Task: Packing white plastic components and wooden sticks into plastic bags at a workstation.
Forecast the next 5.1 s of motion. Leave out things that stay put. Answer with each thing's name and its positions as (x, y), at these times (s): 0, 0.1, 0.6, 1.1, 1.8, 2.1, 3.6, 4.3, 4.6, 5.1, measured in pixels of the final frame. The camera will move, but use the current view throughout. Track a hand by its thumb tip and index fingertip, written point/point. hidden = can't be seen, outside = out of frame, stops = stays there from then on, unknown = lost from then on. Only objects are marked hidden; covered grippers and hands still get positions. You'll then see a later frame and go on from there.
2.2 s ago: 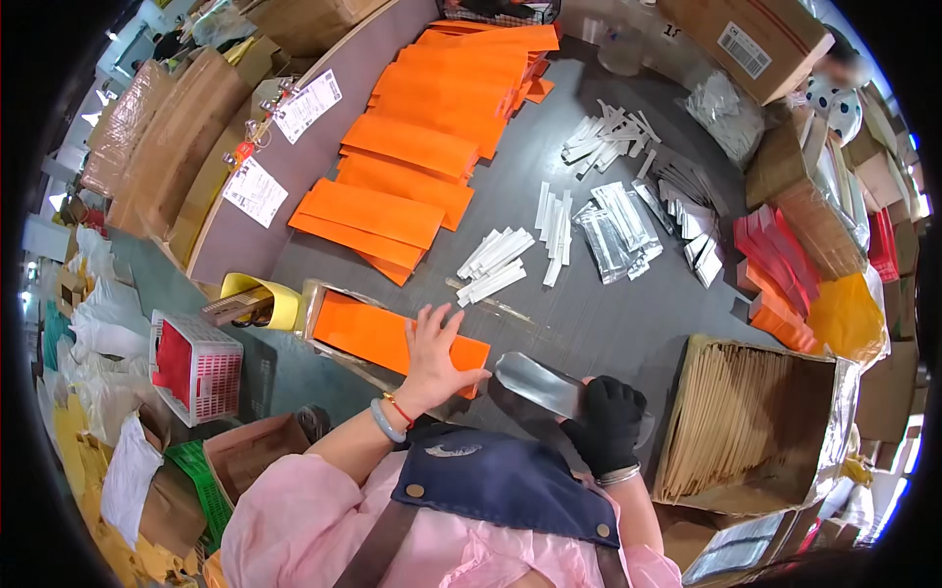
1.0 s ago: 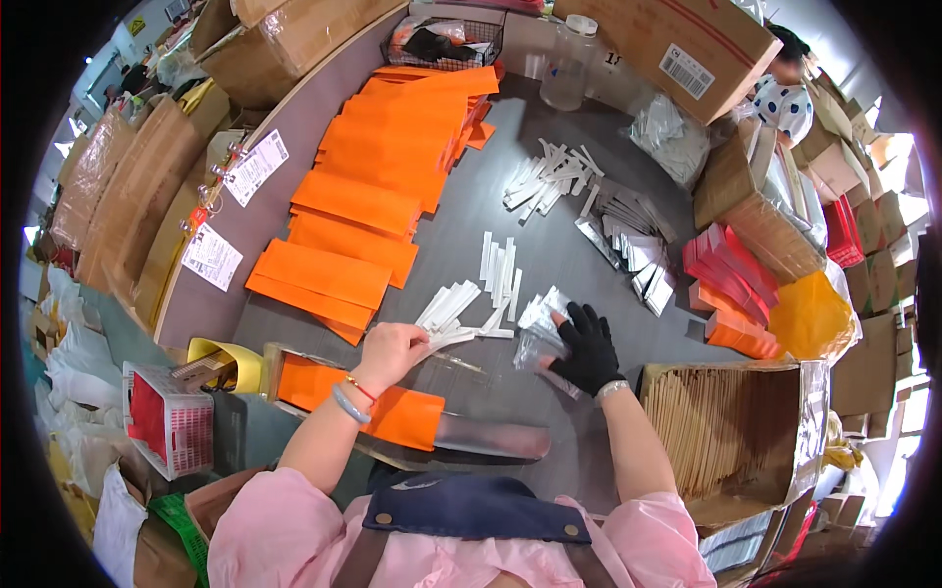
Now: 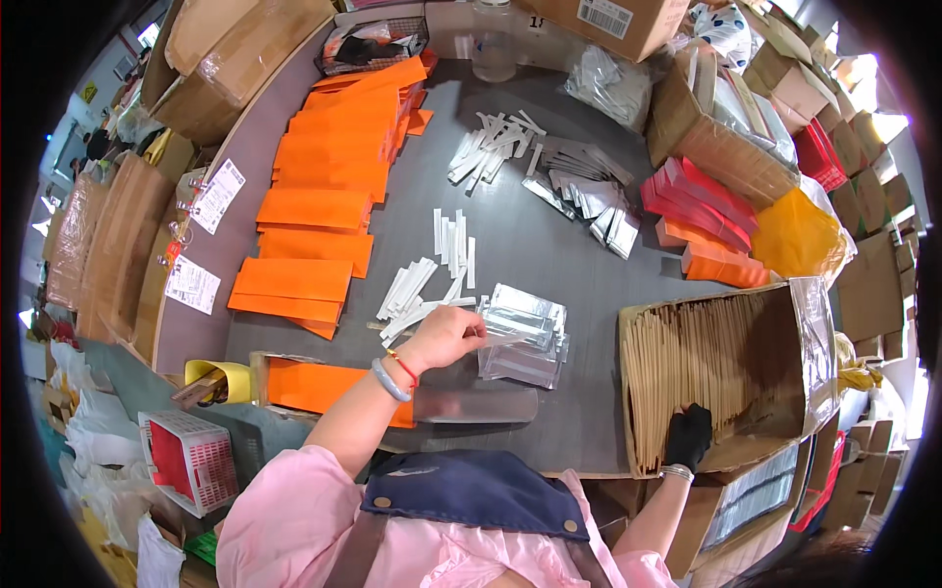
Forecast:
orange paper sleeve: (339, 391) (339, 391) (339, 391) (339, 391) (349, 391) (353, 390) (290, 287) stops
pair of wooden sticks: hidden hidden hidden (693, 354) (466, 398) hidden hidden hidden hidden hidden
pair of wooden sticks: hidden hidden hidden hidden hidden hidden hidden hidden (544, 379) (487, 402)
thin white packet: (497, 341) (501, 351) (496, 373) (496, 373) (496, 373) (496, 373) (504, 378) (527, 365) (466, 410) (471, 416)
clear plastic packet: hidden hidden (523, 320) (521, 336) (470, 411) hidden hidden hidden hidden hidden
clear plastic packet: hidden hidden hidden hidden hidden hidden (524, 365) (528, 368) (474, 409) (482, 415)
left hand: (484, 339)/(482, 332) (486, 350)/(484, 344) (499, 322)/(499, 312) (496, 341)/(491, 333) (442, 429)/(445, 381) (461, 422)/(467, 378) (490, 370)/(487, 366) (505, 378)/(502, 366) (443, 420)/(450, 392) (441, 432)/(447, 388)
right hand: (680, 416)/(685, 409) (679, 415)/(686, 406) (684, 414)/(691, 407) (696, 408)/(699, 400) (520, 407)/(517, 400) (463, 420)/(470, 401) (643, 396)/(654, 391) (690, 416)/(698, 413) (597, 407)/(592, 396) (533, 406)/(535, 396)

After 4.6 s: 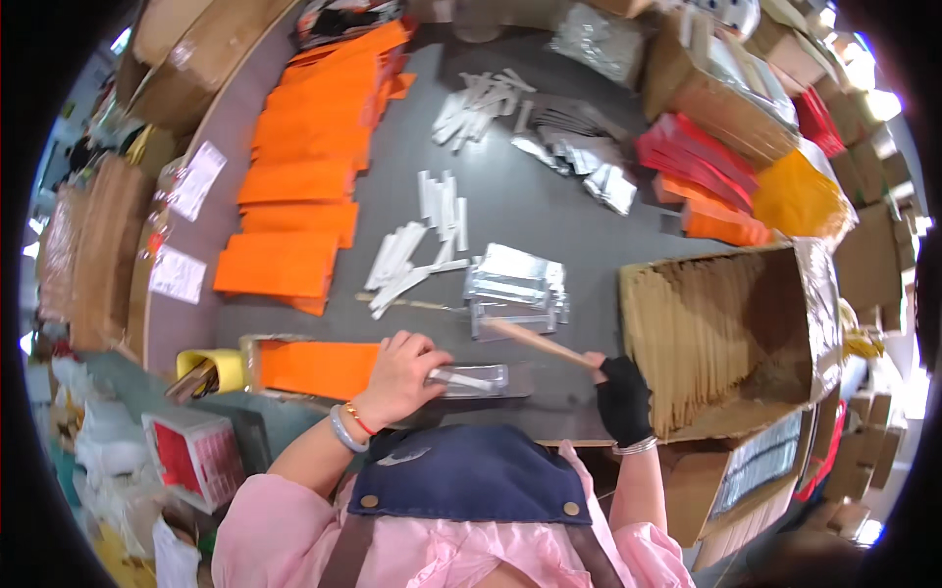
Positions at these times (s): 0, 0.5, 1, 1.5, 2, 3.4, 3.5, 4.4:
metal scoop: (464, 382) (464, 382) (488, 370) (491, 376) (437, 378) (459, 375) stops
orange paper sleeve: (336, 369) (344, 373) (330, 349) (270, 274) stops
orange paper sleeve: hidden hidden hidden (328, 368) (330, 369) (330, 370) (330, 370) (348, 367)
pair of wooden sticks: (542, 344) (484, 371) hidden hidden hidden hidden hidden hidden
pair of wooden sticks: hidden hidden hidden hidden hidden (708, 328) (722, 334) (470, 367)
clear plastic packet: hidden hidden hidden hidden hidden (512, 287) (502, 328) hidden
left hand: (439, 393)/(444, 363) (438, 405)/(440, 359) (405, 368)/(411, 364) (419, 374)/(381, 327) (411, 326)/(396, 295) (492, 306)/(485, 289) (481, 334)/(474, 317) (455, 395)/(460, 348)
right hand: (598, 372)/(592, 361) (532, 373)/(533, 363) (507, 397)/(512, 356) (503, 401)/(517, 357) (469, 386)/(474, 338) (696, 382)/(703, 374) (708, 381)/(717, 375) (483, 379)/(488, 366)

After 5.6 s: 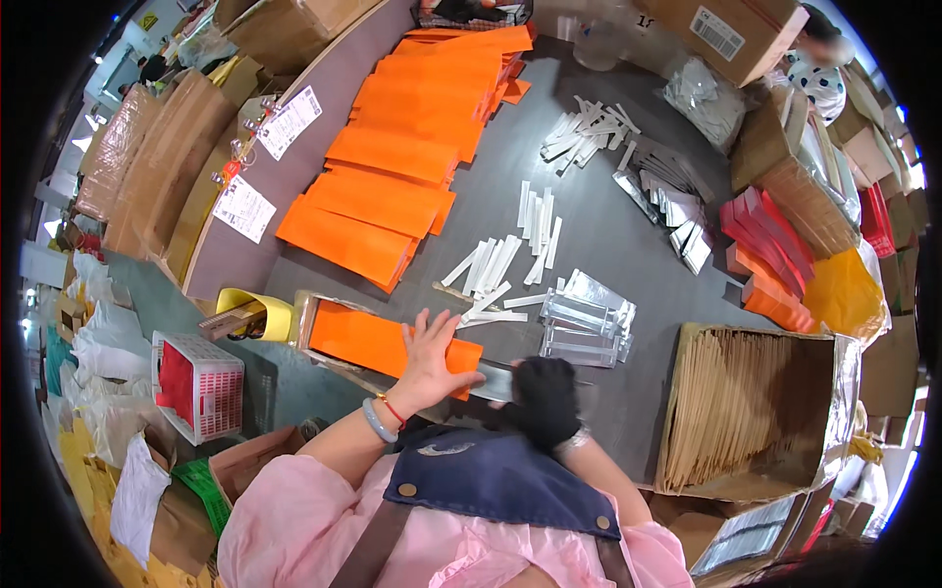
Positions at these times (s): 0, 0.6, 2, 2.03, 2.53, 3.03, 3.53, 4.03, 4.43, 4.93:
metal scoop: (503, 385) (514, 392) (514, 392) (514, 392) (519, 387) (554, 390) (486, 381) (523, 388) stops
orange paper sleeve: (391, 345) (386, 346) (395, 358) (397, 355) (397, 348) (347, 226) stops
thin white packet: hidden hidden hidden hidden hidden hidden (499, 317) (527, 301) (575, 352) (572, 350)
left hand: (482, 379)/(458, 318) (511, 296)/(506, 295) (478, 409)/(496, 363) (480, 408)/(498, 362) (464, 392)/(485, 379) (472, 374)/(445, 320) (477, 357)/(465, 317) (511, 309)/(505, 307) (555, 352)/(561, 334) (555, 355)/(564, 335)
right hand: (500, 408)/(517, 369) (712, 428)/(724, 424) (566, 395)/(570, 383) (560, 394)/(566, 381) (529, 415)/(547, 376) (552, 417)/(579, 382) (493, 404)/(508, 361) (706, 440)/(718, 433) (700, 441)/(706, 437) (702, 441)/(707, 437)

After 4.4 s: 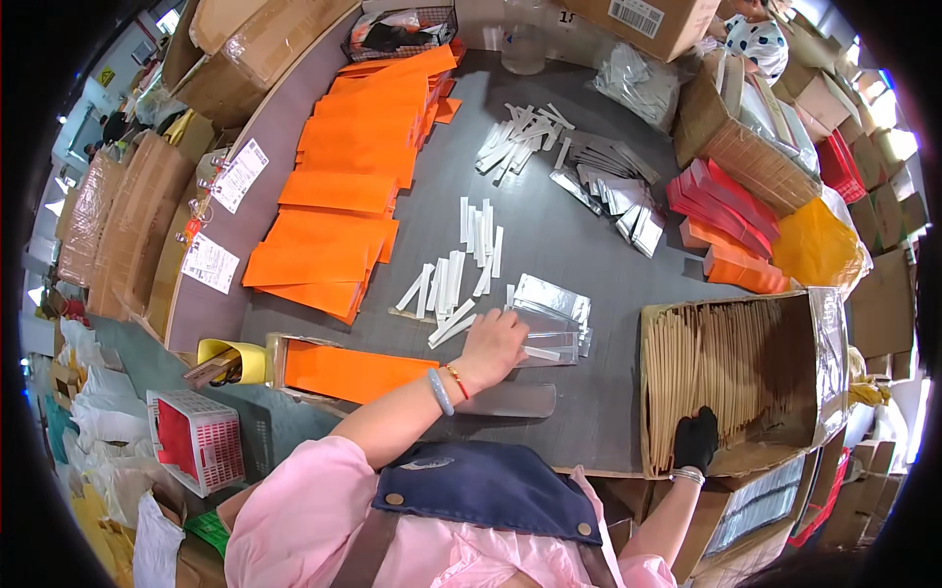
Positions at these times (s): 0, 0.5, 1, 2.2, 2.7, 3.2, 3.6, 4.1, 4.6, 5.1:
metal scoop: (490, 400) (490, 400) (490, 400) (490, 400) (535, 372) (520, 399) (477, 394) stops
orange paper sleeve: (361, 375) (361, 375) (360, 377) (371, 377) (343, 308) (299, 281) stops
thin white packet: (539, 353) (534, 352) (484, 401) hidden hidden hidden hidden hidden hidden hidden
thin white packet: hidden hidden hidden hidden hidden (451, 320) (451, 320) (464, 306) (528, 338) (521, 360)
clear plastic packet: (545, 348) (544, 346) (494, 398) (495, 395) hidden hidden hidden hidden hidden hidden
clear plastic packet: hidden hidden hidden hidden hidden hidden hidden hidden (537, 344) (526, 365)
left hand: (519, 356)/(522, 338) (520, 359)/(524, 338) (468, 403)/(473, 391) (462, 413)/(470, 367) (408, 351)/(409, 339) (442, 391)/(408, 339) (448, 351)/(438, 331) (452, 323)/(445, 322) (506, 349)/(508, 336) (494, 377)/(485, 367)
right hand: (688, 420)/(694, 415) (690, 420)/(695, 415) (686, 419)/(692, 417) (521, 393)/(523, 383) (542, 408)/(563, 372) (518, 424)/(540, 384) (495, 406)/(507, 369) (689, 421)/(701, 413) (685, 420)/(692, 419) (708, 428)/(710, 425)

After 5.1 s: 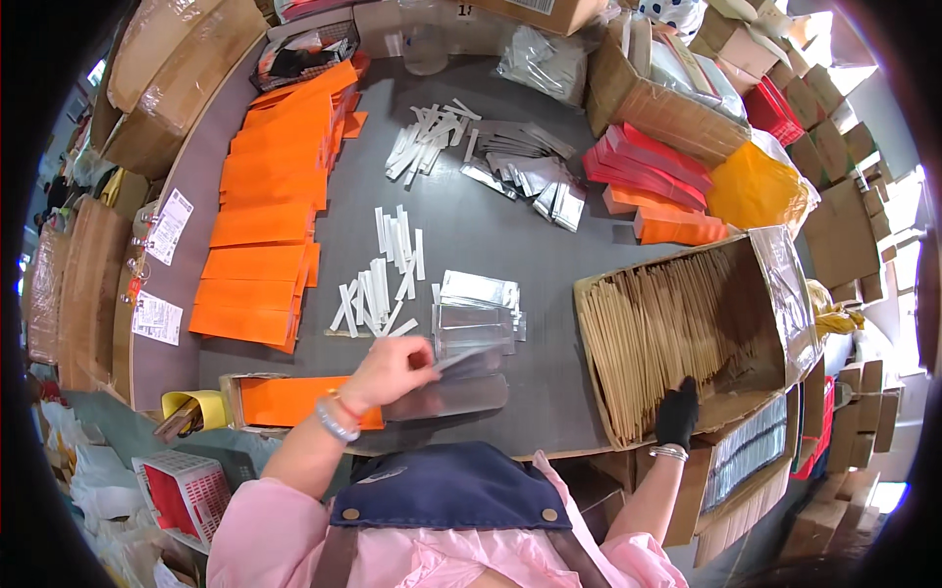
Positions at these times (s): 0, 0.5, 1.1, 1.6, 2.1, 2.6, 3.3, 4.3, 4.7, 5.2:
metal scoop: (439, 400) (439, 400) (439, 400) (481, 374) (446, 402) (431, 398) (431, 398) (431, 398) (431, 398) (476, 371)
orange paper sleeve: (309, 401) (310, 402) (322, 402) (240, 302) (240, 302) (240, 302) (240, 302) (240, 302) (240, 302) hidden
orange paper sleeve: hidden hidden hidden (310, 403) (308, 403) (306, 403) (306, 403) (310, 401) (323, 402) (289, 349)
pair of wooden sticks: hidden (462, 396) (432, 382) hidden hidden hidden hidden hidden hidden hidden
thin white packet: (459, 357) (431, 401) hidden hidden hidden hidden hidden hidden hidden hidden
thin white packet: hidden hidden hidden hidden (392, 326) (401, 320) (463, 340) (430, 403) hidden hidden
clear plastic packet: (467, 362) (434, 400) hidden hidden hidden hidden hidden hidden hidden hidden
clear plastic packet: hidden hidden hidden hidden hidden hidden (477, 340) (438, 397) (446, 401) hidden
left hand: (436, 380)/(426, 372) (389, 422)/(384, 383) (417, 408)/(424, 376) (337, 366)/(329, 338) (396, 404)/(352, 359) (392, 338)/(385, 339) (450, 360)/(442, 346) (392, 430)/(385, 381) (419, 420)/(415, 376) (354, 376)/(357, 366)
right hand: (673, 387)/(675, 383) (520, 398)/(514, 386) (431, 409)/(437, 379) (488, 407)/(503, 365) (447, 427)/(454, 382) (617, 364)/(629, 351) (641, 379)/(649, 375) (523, 394)/(515, 383) (475, 391)/(477, 379) (489, 405)/(499, 365)

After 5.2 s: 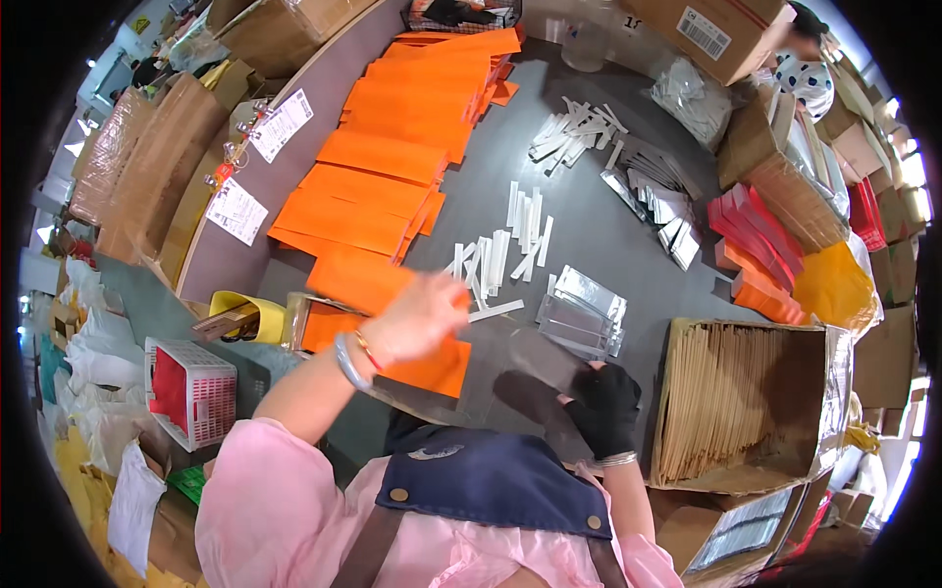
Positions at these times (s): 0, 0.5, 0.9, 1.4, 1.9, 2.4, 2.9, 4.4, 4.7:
metal scoop: (567, 370) (539, 386) (499, 380) (519, 386) (519, 386) (519, 386) (517, 379) (491, 381) (491, 381)
orange paper sleeve: (380, 287) (332, 242) (332, 242) (332, 242) (332, 242) (332, 242) (332, 242) hidden hidden
orange paper sleeve: (386, 351) (379, 345) (379, 346) (386, 346) (386, 346) (386, 349) (412, 356) (323, 250) (323, 250)
pair of wooden sticks: hidden hidden hidden hidden (741, 381) (506, 380) hidden hidden hidden
thin white packet: (496, 310) (496, 310) (500, 308) (569, 341) (542, 364) hidden hidden hidden hidden
thin white packet: hidden hidden hidden hidden (455, 264) (455, 264) (455, 264) (463, 269) (484, 274)
clear plastic packet: hidden hidden hidden (576, 341) (542, 370) (499, 388) hidden hidden hidden
left hand: (442, 335)/(450, 327) (469, 373)/(442, 316) (490, 339)/(483, 314) (548, 338)/(550, 328) (514, 369)/(508, 356) (460, 401)/(470, 357) (481, 389)/(507, 358) (456, 282)/(448, 278) (486, 301)/(481, 295)
right hand: (559, 405)/(582, 371) (540, 413)/(563, 374) (528, 391)/(546, 349) (693, 435)/(702, 431) (716, 435)/(717, 433) (557, 399)/(554, 383) (499, 394)/(518, 364) (655, 390)/(681, 375) (698, 419)/(715, 414)

